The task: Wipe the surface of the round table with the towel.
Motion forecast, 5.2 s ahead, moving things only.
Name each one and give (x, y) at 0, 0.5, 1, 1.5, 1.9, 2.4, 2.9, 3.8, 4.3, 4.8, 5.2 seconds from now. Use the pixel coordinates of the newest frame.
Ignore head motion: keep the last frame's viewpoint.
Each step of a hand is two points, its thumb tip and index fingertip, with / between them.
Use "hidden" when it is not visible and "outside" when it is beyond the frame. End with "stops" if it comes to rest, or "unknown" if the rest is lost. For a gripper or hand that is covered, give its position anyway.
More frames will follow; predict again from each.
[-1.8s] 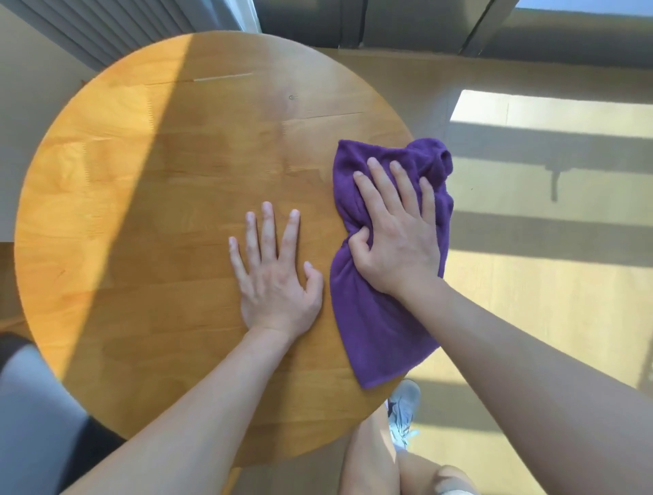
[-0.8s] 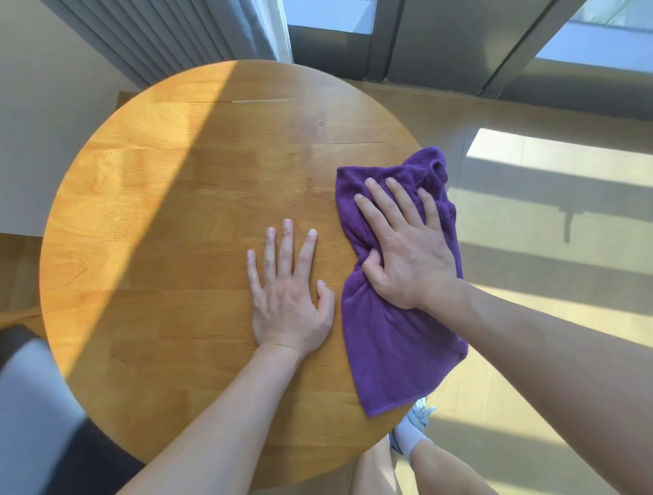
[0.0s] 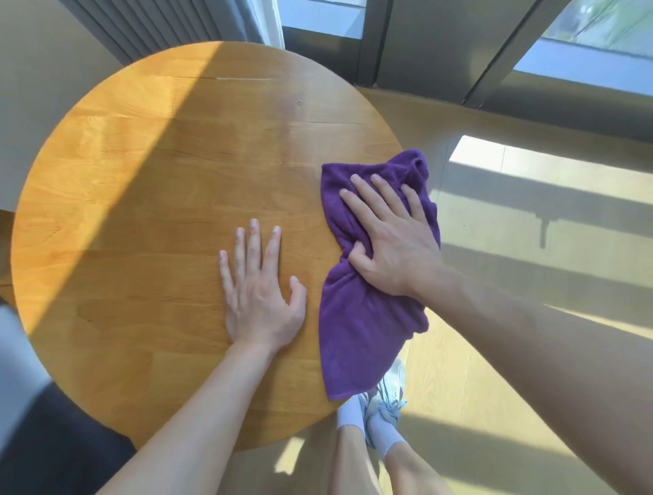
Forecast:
purple towel: (375, 270) (379, 273) (374, 277) (355, 280) (378, 279) (382, 258) (368, 269) (296, 346) (326, 329) (318, 332) (283, 337)
left hand: (291, 279)/(270, 226) (292, 279)/(270, 226) (290, 280)/(269, 226) (289, 284)/(269, 228) (288, 282)/(269, 227) (288, 282)/(268, 228) (289, 280)/(269, 226) (247, 383)/(203, 270) stops
right hand: (358, 241)/(350, 189) (359, 248)/(348, 196) (362, 272)/(324, 228) (328, 258)/(328, 204) (350, 261)/(354, 205) (352, 240)/(346, 186) (354, 269)/(329, 222) (276, 348)/(269, 290) (295, 316)/(294, 262) (291, 313)/(296, 256) (264, 351)/(233, 309)

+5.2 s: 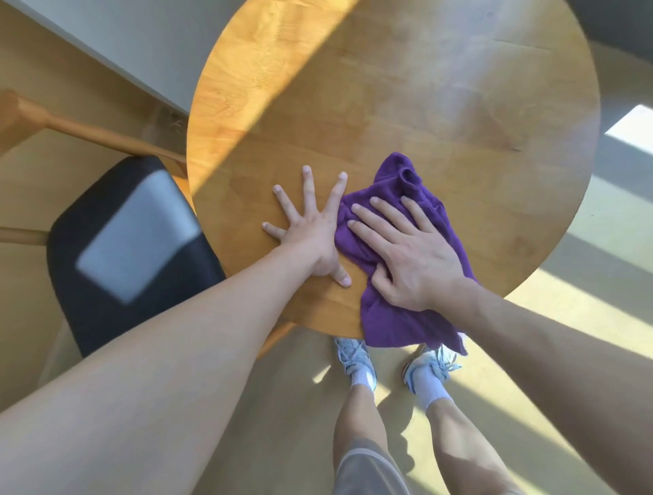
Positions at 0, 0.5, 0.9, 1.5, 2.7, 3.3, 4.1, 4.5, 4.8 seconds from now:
purple towel: (400, 255) (383, 265) (382, 264) (339, 264) (313, 272) (293, 260) (251, 213) (254, 218) (244, 146)
left hand: (352, 284)/(342, 174) (328, 267)/(341, 175) (341, 274)/(343, 178) (274, 279)/(277, 178) (271, 279)/(278, 180) (243, 255)/(218, 164) (206, 224)/(194, 152) (224, 228)/(201, 161) (210, 200)/(181, 139)
right hand: (379, 262)/(359, 217) (354, 275)/(334, 234) (357, 274)/(336, 231) (317, 264)/(330, 213) (280, 298)/(288, 238) (261, 284)/(265, 223) (217, 215)/(219, 161) (233, 219)/(225, 166) (207, 144)/(218, 91)

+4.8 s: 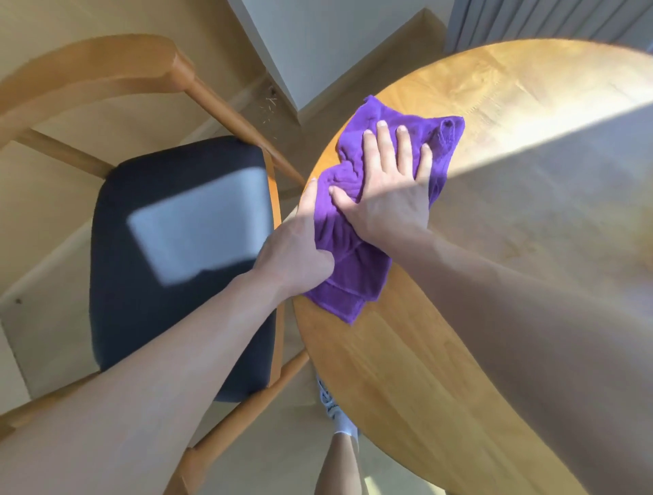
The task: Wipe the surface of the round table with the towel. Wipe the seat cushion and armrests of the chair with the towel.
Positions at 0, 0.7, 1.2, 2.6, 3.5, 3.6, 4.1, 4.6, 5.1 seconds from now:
purple towel: (372, 204) (374, 197) (367, 196) (542, 264) (321, 350) (287, 348) (140, 269) (145, 196) (180, 200)
left hand: (318, 253)/(318, 174) (367, 283)/(328, 205) (349, 290)/(328, 207) (490, 326)/(472, 252) (246, 356)/(237, 349) (214, 350)/(209, 341) (82, 281)/(86, 275) (92, 206)/(88, 197) (158, 194)/(149, 155)
right hand: (338, 186)/(375, 136) (327, 184)/(360, 129) (326, 179)/(348, 122) (528, 264)/(563, 222) (393, 325)/(402, 320) (363, 325)/(374, 327) (202, 230)/(203, 233) (179, 138)/(198, 129) (197, 188)/(206, 148)

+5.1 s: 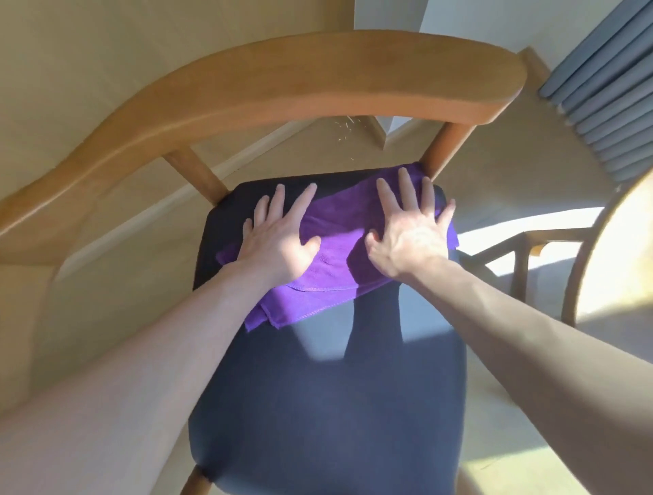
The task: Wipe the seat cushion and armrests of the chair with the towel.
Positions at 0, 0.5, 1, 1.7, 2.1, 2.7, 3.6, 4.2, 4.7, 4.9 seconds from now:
purple towel: (342, 245) (386, 289) (408, 254) (403, 289) (414, 262) (409, 298) (414, 269) (410, 260) (405, 268) (408, 294)
left hand: (316, 236)/(309, 183) (377, 289)/(359, 243) (385, 249)/(375, 208) (368, 288)/(386, 187) (356, 268)/(388, 185) (359, 273)/(387, 187) (362, 262)/(370, 187) (363, 277)/(345, 202) stops
right hand: (370, 233)/(383, 182) (414, 289)/(414, 230) (447, 229)/(438, 177) (439, 264)/(432, 230) (433, 214)/(433, 188) (441, 254)/(442, 243) (422, 219)/(425, 180) (408, 215)/(404, 172) (393, 242)/(394, 207) (413, 254)/(408, 231)

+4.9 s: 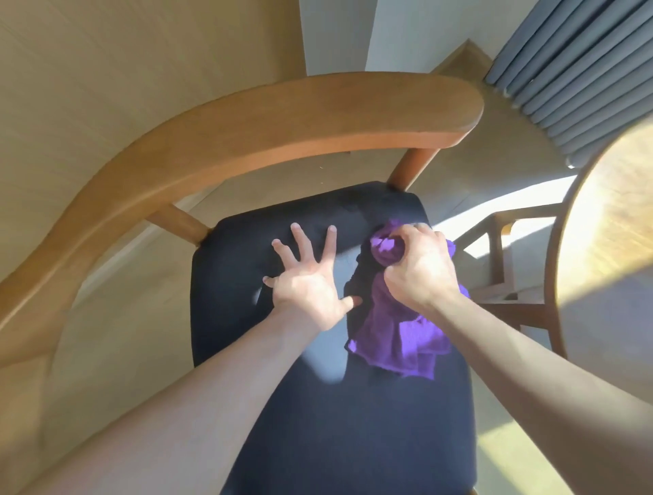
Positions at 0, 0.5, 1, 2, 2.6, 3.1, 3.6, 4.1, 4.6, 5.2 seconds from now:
purple towel: (403, 304) (390, 269) (392, 262) (385, 263) (392, 308) (374, 290) (368, 262) (345, 259) (345, 272) (329, 260)
left hand: (361, 294)/(329, 225) (329, 298)/(326, 229) (310, 315)/(323, 233) (311, 319)/(322, 233) (310, 316)/(300, 245) (283, 338)/(269, 245) (284, 335)/(269, 244) (283, 337)/(267, 245) (282, 335)/(261, 244) (256, 354)/(218, 273)
right hand: (401, 266)/(393, 243) (373, 229)/(366, 188) (378, 219)/(368, 166) (353, 223)/(354, 191) (378, 264)/(358, 230) (326, 284)/(315, 255) (336, 208)/(345, 185) (291, 232)/(278, 213) (285, 266)/(280, 240) (274, 251)/(264, 234)

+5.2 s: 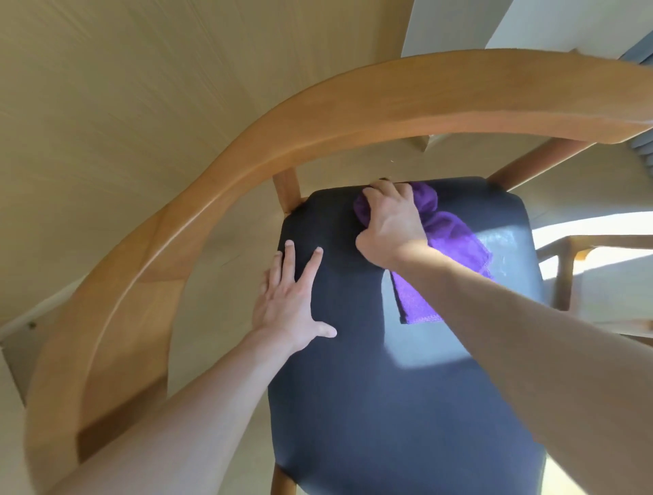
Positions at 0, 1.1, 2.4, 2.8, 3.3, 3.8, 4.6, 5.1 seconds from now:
purple towel: (428, 247) (433, 278) (380, 237) (395, 234) (400, 257) (390, 267) (375, 265) (366, 247)
left hand: (336, 327)/(315, 241) (335, 326)/(316, 243) (337, 327)/(316, 244) (333, 326)/(276, 265) (332, 324)/(284, 296) (326, 328)/(285, 299) stops
right hand: (374, 229)/(364, 211) (395, 251)/(375, 246) (334, 234)/(315, 233) (349, 237)/(335, 196) (357, 243)/(330, 230) (352, 284)/(320, 283) (335, 255)/(318, 255) (308, 249)/(298, 222)

